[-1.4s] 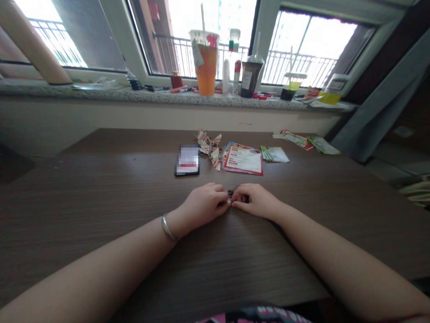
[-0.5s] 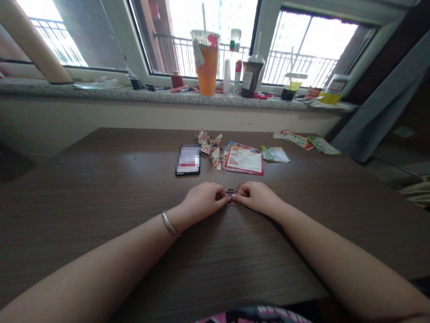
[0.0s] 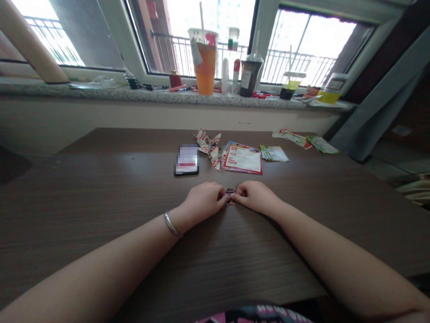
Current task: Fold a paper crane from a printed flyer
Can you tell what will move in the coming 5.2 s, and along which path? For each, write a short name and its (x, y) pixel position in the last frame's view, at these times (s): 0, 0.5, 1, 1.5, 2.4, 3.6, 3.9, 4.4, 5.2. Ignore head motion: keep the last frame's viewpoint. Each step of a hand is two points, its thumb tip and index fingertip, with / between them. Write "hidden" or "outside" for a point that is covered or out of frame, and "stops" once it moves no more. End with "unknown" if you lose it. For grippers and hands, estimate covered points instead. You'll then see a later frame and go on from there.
left hand: (229, 197)/(221, 201) (229, 197)/(222, 199) (227, 198)/(222, 196) (227, 198)/(222, 196) (228, 200)/(229, 193) (226, 202)/(232, 186) (222, 197)/(232, 187) (227, 199)/(228, 197) (228, 202)/(225, 203)
right hand: (232, 197)/(239, 201) (233, 197)/(239, 200) (236, 196)/(242, 201) (237, 199)/(241, 200) (234, 195)/(236, 191) (236, 194)/(235, 192) (236, 196)/(234, 195) (236, 198)/(234, 197) (235, 201)/(234, 202)

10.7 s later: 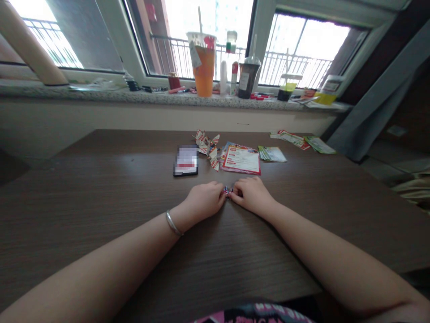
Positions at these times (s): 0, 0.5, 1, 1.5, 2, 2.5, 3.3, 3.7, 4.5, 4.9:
left hand: (226, 194)/(220, 196) (222, 194)/(220, 193) (222, 196)/(227, 196) (222, 200)/(227, 201) (224, 203)/(225, 203) (221, 204)/(221, 204) (218, 203)/(215, 207) (219, 204)/(218, 205) (220, 204)/(222, 201) (218, 204)/(217, 205)
right hand: (230, 195)/(237, 197) (233, 195)/(235, 194) (233, 195)/(235, 194) (233, 195)/(235, 194) (231, 196)/(235, 194) (235, 195)/(234, 195) (235, 196)/(234, 196) (236, 197)/(235, 197) (236, 200)/(237, 202) (235, 201)/(239, 202)

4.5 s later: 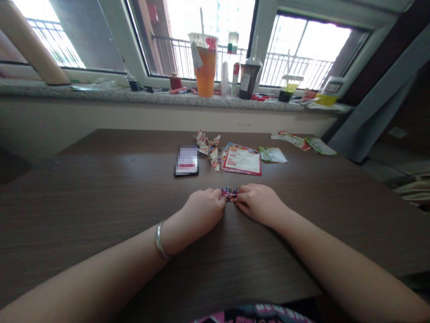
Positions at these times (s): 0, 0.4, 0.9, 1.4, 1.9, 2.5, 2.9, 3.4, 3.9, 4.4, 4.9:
left hand: (220, 205)/(223, 202) (219, 205)/(218, 206) (219, 206)/(215, 209) (223, 204)/(223, 203) (224, 204)/(227, 201) (223, 202)/(224, 201) (226, 200)/(224, 200) (224, 200)/(221, 201) (224, 199)/(221, 200) (224, 200)/(222, 201) (226, 200)/(229, 200)
right hand: (237, 202)/(237, 204) (235, 203)/(239, 204) (235, 202)/(242, 204) (236, 198)/(241, 199) (235, 192)/(231, 187) (236, 191)/(234, 178) (234, 196)/(229, 189) (233, 199)/(235, 199) (232, 200)/(234, 200) (232, 199)/(234, 200) (235, 198)/(232, 198)

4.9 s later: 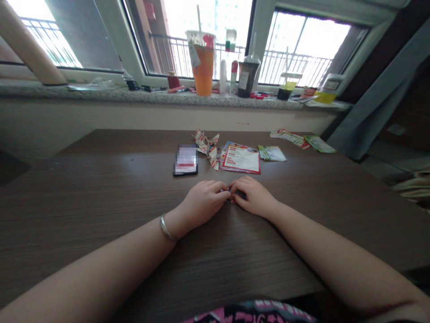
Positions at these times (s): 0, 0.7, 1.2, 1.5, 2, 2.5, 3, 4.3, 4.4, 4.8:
right hand: (234, 196)/(231, 196) (236, 192)/(232, 193) (239, 198)/(233, 196) (238, 198)/(232, 194) (234, 199)/(231, 197) (234, 198)/(233, 197) (233, 200)/(233, 201) (232, 196)/(240, 198) stops

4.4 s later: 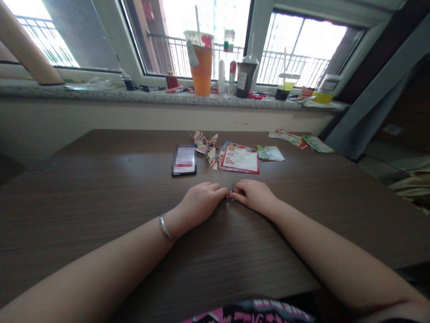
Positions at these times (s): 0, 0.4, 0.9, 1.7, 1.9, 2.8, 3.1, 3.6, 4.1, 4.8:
right hand: (231, 195)/(238, 197) (229, 195)/(237, 196) (229, 195)/(237, 197) (229, 195)/(238, 197) (229, 195)/(238, 197) (232, 195)/(237, 196) (234, 198)/(232, 198) (236, 197)/(232, 200) (239, 199)/(237, 201) (242, 195)/(240, 198)

